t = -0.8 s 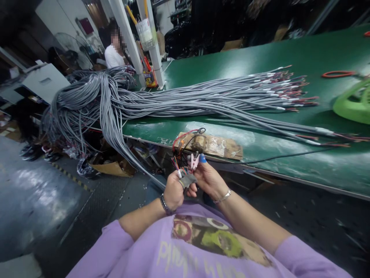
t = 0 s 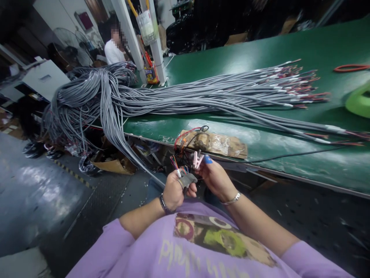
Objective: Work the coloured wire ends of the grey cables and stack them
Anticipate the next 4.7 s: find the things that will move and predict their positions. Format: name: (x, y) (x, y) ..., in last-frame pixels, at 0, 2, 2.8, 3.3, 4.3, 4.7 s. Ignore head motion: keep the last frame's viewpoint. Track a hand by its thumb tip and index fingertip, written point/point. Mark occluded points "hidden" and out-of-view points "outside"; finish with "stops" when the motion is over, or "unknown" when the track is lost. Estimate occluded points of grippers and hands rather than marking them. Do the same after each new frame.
right hand: (204, 157)/(196, 162) (202, 151)/(193, 158) (198, 175)/(199, 179) (200, 156)/(193, 163) (203, 150)/(189, 156) (207, 159)/(200, 167)

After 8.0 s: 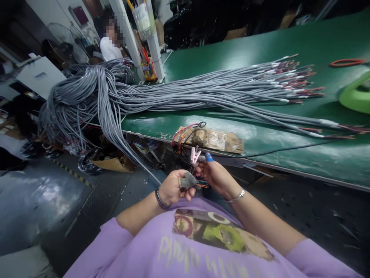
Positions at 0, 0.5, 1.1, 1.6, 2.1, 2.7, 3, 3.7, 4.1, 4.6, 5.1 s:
left hand: (196, 180)/(192, 183) (195, 174)/(194, 175) (198, 175)/(194, 176) (199, 175)/(193, 179) (198, 171)/(193, 175) (195, 171)/(190, 177) (196, 170)/(191, 175) (197, 171)/(190, 177) (196, 168)/(190, 174) (197, 169)/(190, 175) (193, 172)/(187, 178)
right hand: (200, 152)/(195, 163) (198, 145)/(189, 155) (196, 144)/(190, 151) (196, 149)/(189, 155) (194, 147)/(191, 155) (197, 150)/(192, 155) (197, 149)/(190, 155) (195, 148)/(190, 153) (194, 149)/(190, 154) (199, 149)/(190, 154) (188, 171)/(191, 165)

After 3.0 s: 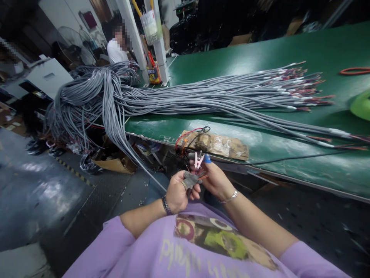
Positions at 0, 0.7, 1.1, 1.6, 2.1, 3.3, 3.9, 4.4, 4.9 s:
right hand: (200, 154)/(193, 159) (198, 152)/(193, 157) (197, 153)/(193, 158) (203, 154)/(193, 158) (190, 176)/(194, 170) (197, 155)/(195, 159) (202, 155)/(195, 157) stops

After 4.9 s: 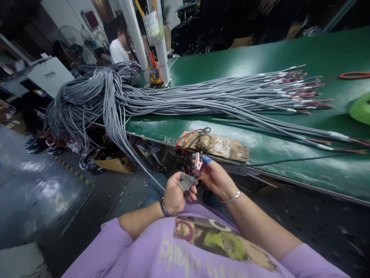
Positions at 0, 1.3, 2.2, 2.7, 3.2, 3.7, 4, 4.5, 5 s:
left hand: (195, 176)/(189, 181) (196, 178)/(189, 184) (198, 180)/(192, 187) (204, 179)/(194, 184) (197, 178)/(191, 184) (198, 173)/(191, 179) (200, 173)/(192, 179) (195, 177)/(188, 184) (197, 182)/(190, 187)
right hand: (200, 155)/(195, 157) (206, 173)/(195, 176) (205, 168)/(202, 174) (195, 172)/(193, 173) (198, 171)/(199, 175) (203, 155)/(198, 166) (199, 152)/(193, 159) (206, 173)/(194, 175) (194, 179)/(195, 182)

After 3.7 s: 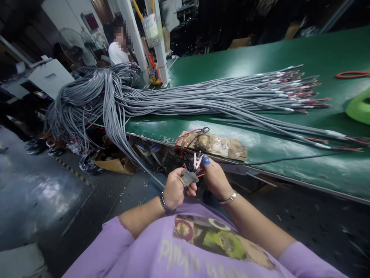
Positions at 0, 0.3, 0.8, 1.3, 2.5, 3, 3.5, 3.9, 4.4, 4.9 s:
left hand: (197, 172)/(190, 178) (199, 172)/(191, 178) (194, 176)/(188, 183) (196, 181)/(189, 186) (200, 172)/(192, 179) (201, 173)/(192, 180) (198, 175)/(191, 182) (199, 172)/(192, 179) (197, 173)/(191, 180) (194, 170)/(189, 176)
right hand: (202, 154)/(197, 166) (198, 152)/(192, 159) (205, 172)/(193, 174) (193, 178)/(194, 181) (199, 153)/(194, 162) (200, 153)/(194, 160) (201, 153)/(192, 158) (199, 154)/(194, 160) (204, 152)/(194, 159) (201, 154)/(194, 160)

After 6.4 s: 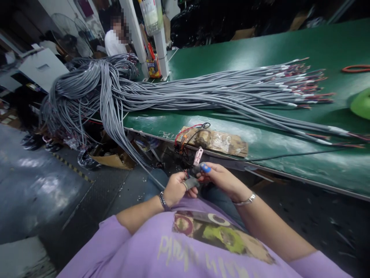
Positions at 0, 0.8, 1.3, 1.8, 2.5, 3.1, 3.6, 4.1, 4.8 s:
left hand: (200, 177)/(195, 182) (191, 173)/(187, 178) (186, 170)/(184, 174) (191, 173)/(187, 178) (192, 174)/(187, 179) (193, 176)/(187, 179) (193, 172)/(189, 176) (196, 170)/(193, 173) (198, 171)/(193, 173)
right hand: (200, 167)/(198, 173) (188, 170)/(190, 175) (192, 167)/(195, 171) (189, 169)/(190, 171) (195, 167)/(192, 172) (189, 173)/(193, 176) (201, 156)/(194, 165) (203, 152)/(200, 161) (199, 148)/(193, 156)

